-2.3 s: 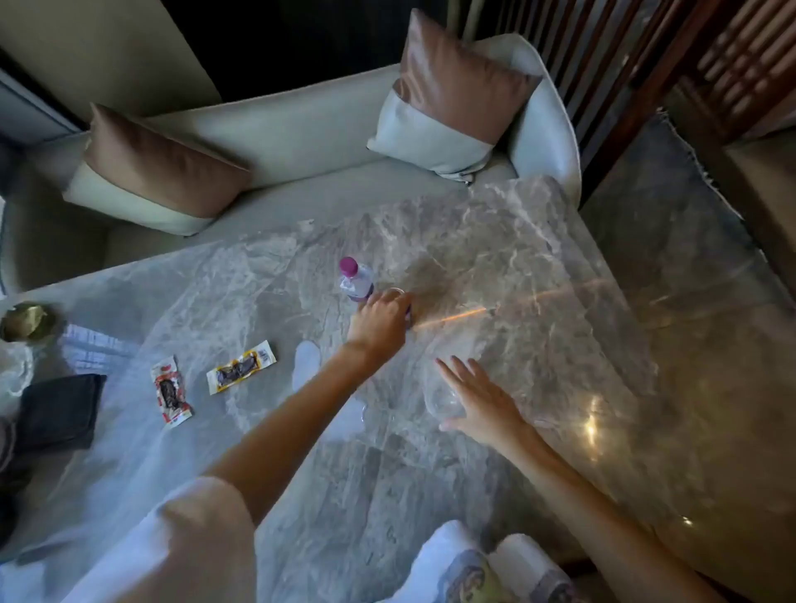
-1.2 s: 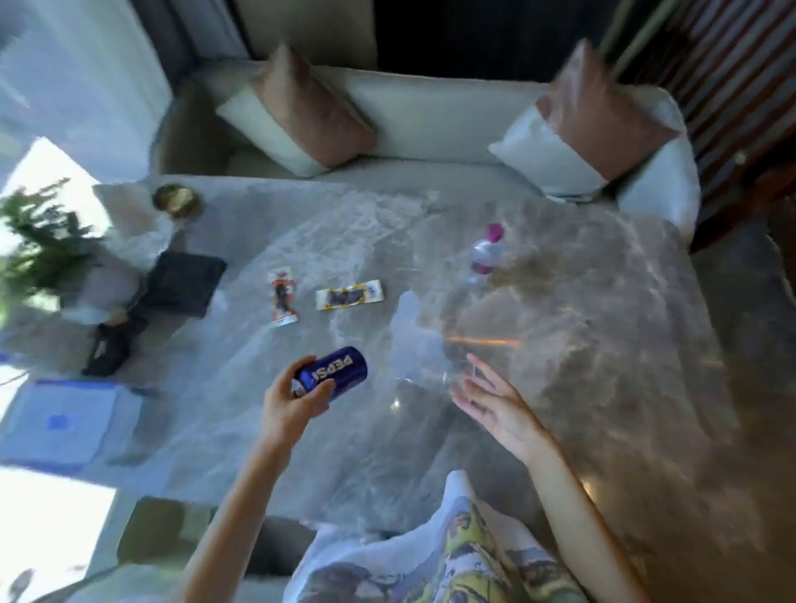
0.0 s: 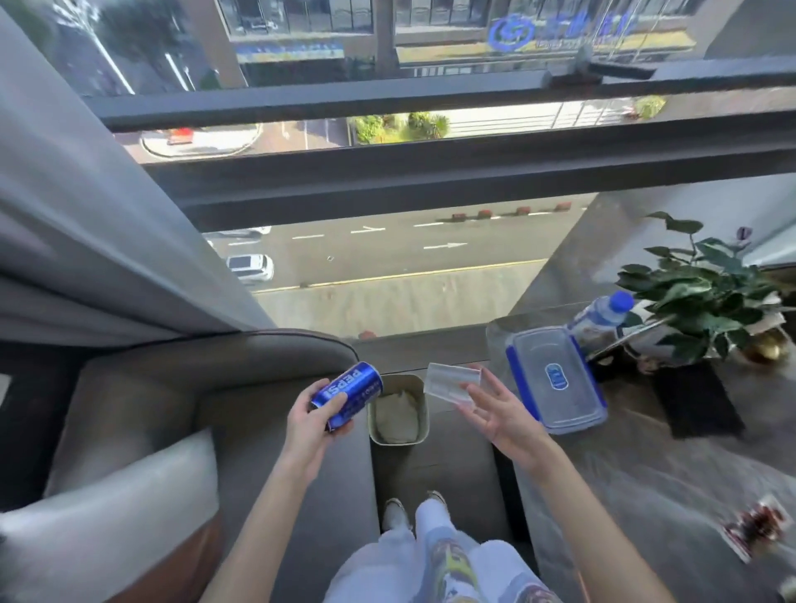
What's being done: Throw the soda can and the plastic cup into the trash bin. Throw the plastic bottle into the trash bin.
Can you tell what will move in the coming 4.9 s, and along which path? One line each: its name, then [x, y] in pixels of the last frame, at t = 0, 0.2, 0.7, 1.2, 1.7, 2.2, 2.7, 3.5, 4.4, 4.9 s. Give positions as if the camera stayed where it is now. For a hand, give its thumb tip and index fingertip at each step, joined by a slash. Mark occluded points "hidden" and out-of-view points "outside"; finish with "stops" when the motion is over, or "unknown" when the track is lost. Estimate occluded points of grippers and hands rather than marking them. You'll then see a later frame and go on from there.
blue Pepsi can: [347, 394] [339, 391] [377, 399] [390, 407] [386, 424] stops
clear plastic cup: [453, 384] [442, 375] [412, 386] [408, 407] hidden hidden hidden hidden hidden hidden
left hand: [343, 398]/[332, 384] [334, 390]/[323, 380] [365, 384]/[364, 398] [389, 401]/[387, 416] [392, 414]/[393, 417] [373, 431]/[373, 427] [535, 527]/[532, 504] outside outside outside
right hand: [470, 390]/[470, 367] [458, 379]/[457, 362] [422, 380]/[417, 388] [410, 403]/[407, 413] [404, 410]/[403, 412] [409, 427]/[416, 417] [605, 584]/[607, 564] outside outside outside

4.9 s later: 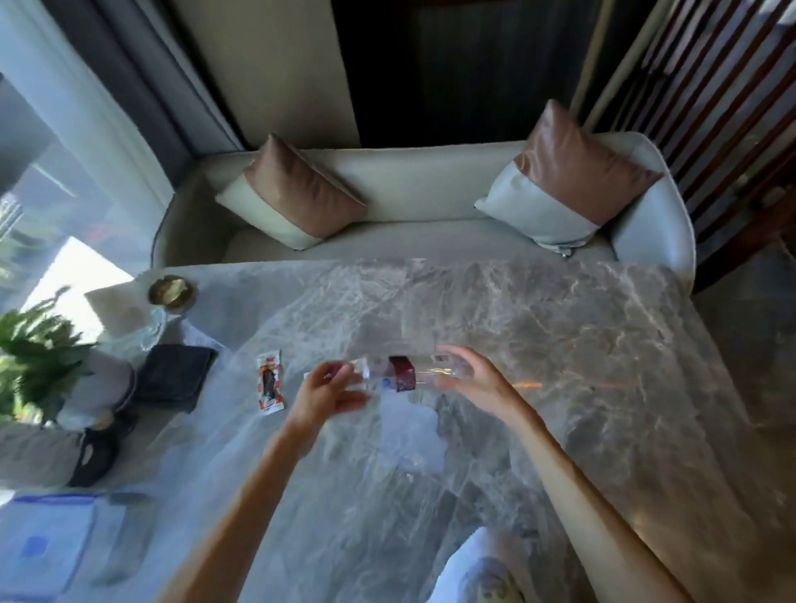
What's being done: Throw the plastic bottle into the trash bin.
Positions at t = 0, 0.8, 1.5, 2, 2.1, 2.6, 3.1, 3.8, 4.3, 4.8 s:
clear bottle with magenta cap: [404, 372] outside outside outside outside outside outside hidden hidden hidden
left hand: [349, 369]/[355, 371] outside outside outside outside outside outside outside [133, 524]/[155, 504] [157, 443]/[174, 433]
right hand: [433, 379]/[436, 348] outside outside outside outside outside outside outside [272, 478]/[281, 459] [271, 454]/[282, 443]

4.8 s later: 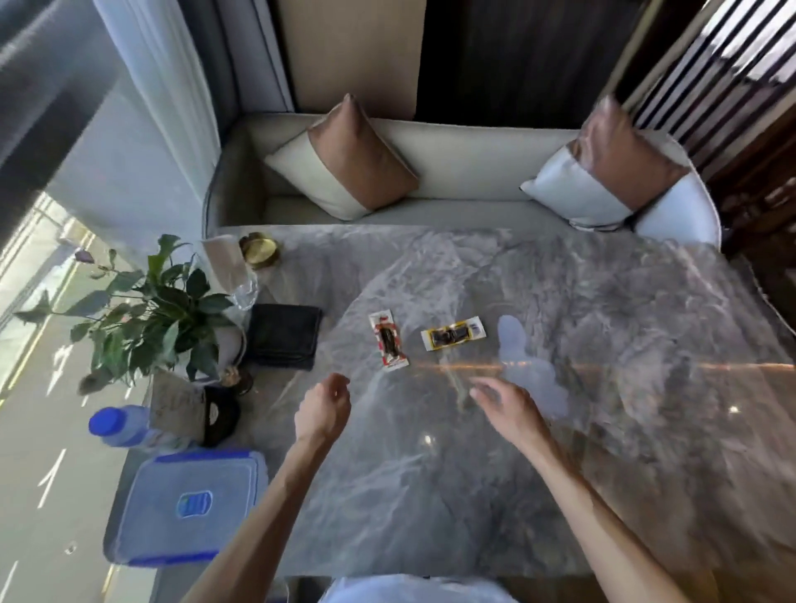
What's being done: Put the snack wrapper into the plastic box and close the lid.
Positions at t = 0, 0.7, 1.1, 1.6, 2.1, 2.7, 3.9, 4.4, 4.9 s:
clear plastic box with blue latches: [192, 507] [195, 505] [269, 488] [471, 503] [460, 487] [458, 485] [491, 497] [453, 477] [430, 496]
clear box lid with blue label: [194, 504] [189, 503] [265, 484] [475, 500] [467, 486] [464, 484] [531, 499] [619, 523] [536, 509]
left hand: [341, 388]/[348, 380] [104, 517]/[120, 525] [215, 507]/[204, 511] [423, 514]/[415, 516] [417, 490]/[406, 483] [419, 494]/[431, 484] [460, 483]/[454, 493] [434, 506]/[407, 481] [424, 539]/[396, 524]
right hand: [473, 391]/[470, 382] [245, 474]/[264, 455] [316, 458]/[314, 450] [522, 487]/[513, 472] [511, 499]/[520, 511] [493, 472]/[491, 467] [543, 500]/[545, 472] [632, 532]/[640, 507] [544, 508]/[555, 488]

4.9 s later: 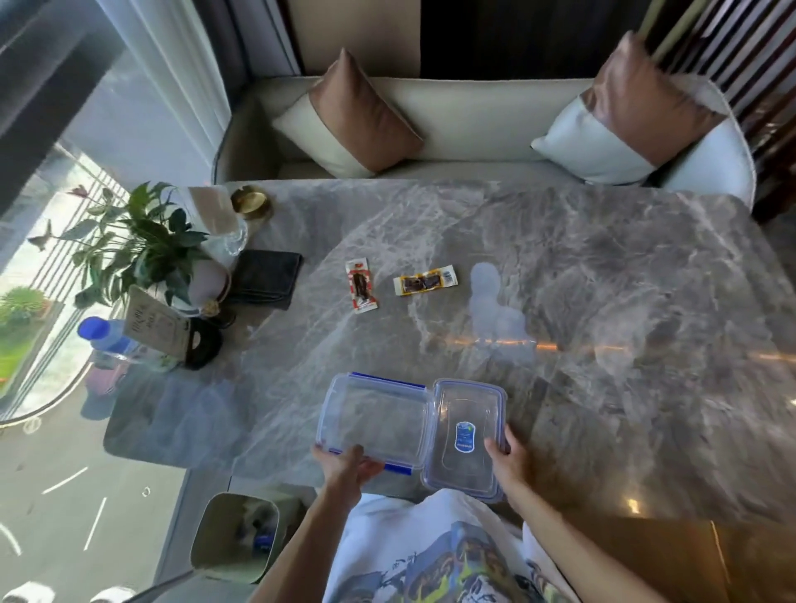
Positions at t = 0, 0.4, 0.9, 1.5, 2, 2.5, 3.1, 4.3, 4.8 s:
red snack wrapper: [361, 286] [361, 286] [361, 286] [362, 290] [393, 287] [433, 293] [373, 308] [388, 410] [394, 423]
yellow snack wrapper: [425, 281] [425, 281] [425, 281] [425, 281] [425, 281] [417, 279] [362, 291] [373, 417] [370, 418]
left hand: [359, 456]/[336, 441] [362, 453]/[345, 454] [317, 397]/[288, 396] [347, 256]/[350, 251] [372, 263]/[363, 259] [408, 283]/[397, 284] [346, 290]/[346, 283] [351, 399]/[348, 398] [351, 422]/[349, 412]
right hand: [487, 444]/[505, 430] [500, 452]/[505, 421] [474, 382]/[474, 375] [369, 295]/[375, 299] [408, 282]/[409, 277] [454, 268]/[447, 265] [387, 291]/[381, 282] [410, 417]/[402, 406] [400, 424]/[394, 415]

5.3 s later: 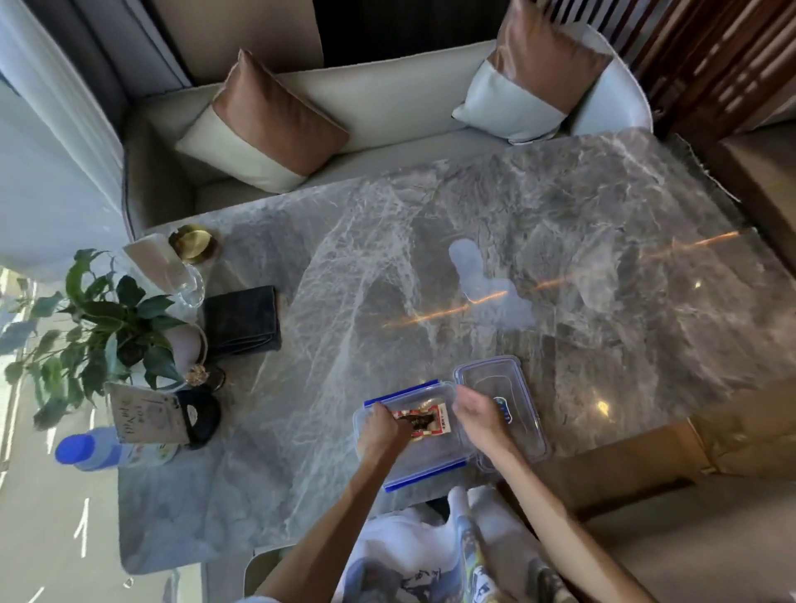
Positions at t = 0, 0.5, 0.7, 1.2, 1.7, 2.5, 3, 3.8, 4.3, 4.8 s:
clear box lid with blue label: [501, 409] [495, 412] [501, 418] [444, 357] [415, 422] [418, 433] stops
left hand: [396, 422]/[389, 419] [485, 380]/[479, 363] [493, 389]/[487, 367] [401, 353]/[385, 357] [369, 436]/[362, 454] [373, 447]/[353, 440] [403, 407]/[396, 386] [415, 463]/[414, 426] [412, 490]/[408, 431] [406, 490]/[407, 429]
right hand: [455, 405]/[452, 391] [528, 461]/[525, 470] [528, 466]/[528, 464] [495, 364]/[505, 341] [460, 415]/[463, 389] [460, 426]/[466, 400] [450, 426]/[472, 419] [455, 444]/[473, 437] [456, 447]/[476, 442] [449, 482]/[448, 416]

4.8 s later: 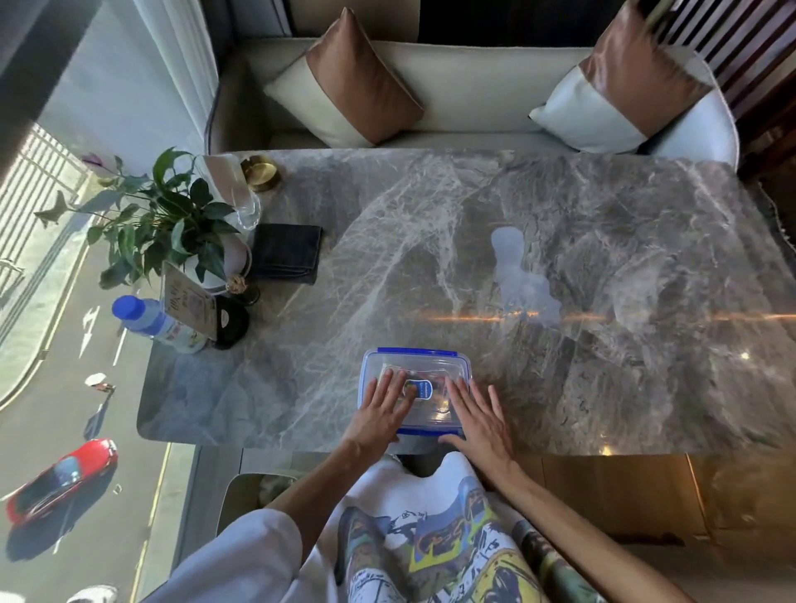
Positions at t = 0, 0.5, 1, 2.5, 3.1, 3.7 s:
clear plastic box with blue latches: [415, 393] [394, 383] [383, 389] [182, 399] [185, 393] [182, 389]
clear box lid with blue label: [417, 389] [395, 379] [382, 385] [183, 396] [185, 390] [184, 389]
red snack wrapper: [420, 389] [400, 379] [385, 383] [195, 393] [200, 385] [202, 384]
left hand: [396, 435]/[411, 380] [364, 389]/[372, 344] [368, 405]/[355, 394] [132, 414]/[98, 429] [141, 406]/[116, 410] [256, 310]/[268, 306]
right hand: [438, 438]/[453, 378] [435, 380]/[451, 341] [414, 397]/[417, 390] [221, 380]/[246, 363] [233, 379]/[242, 359] [289, 302]/[291, 298]

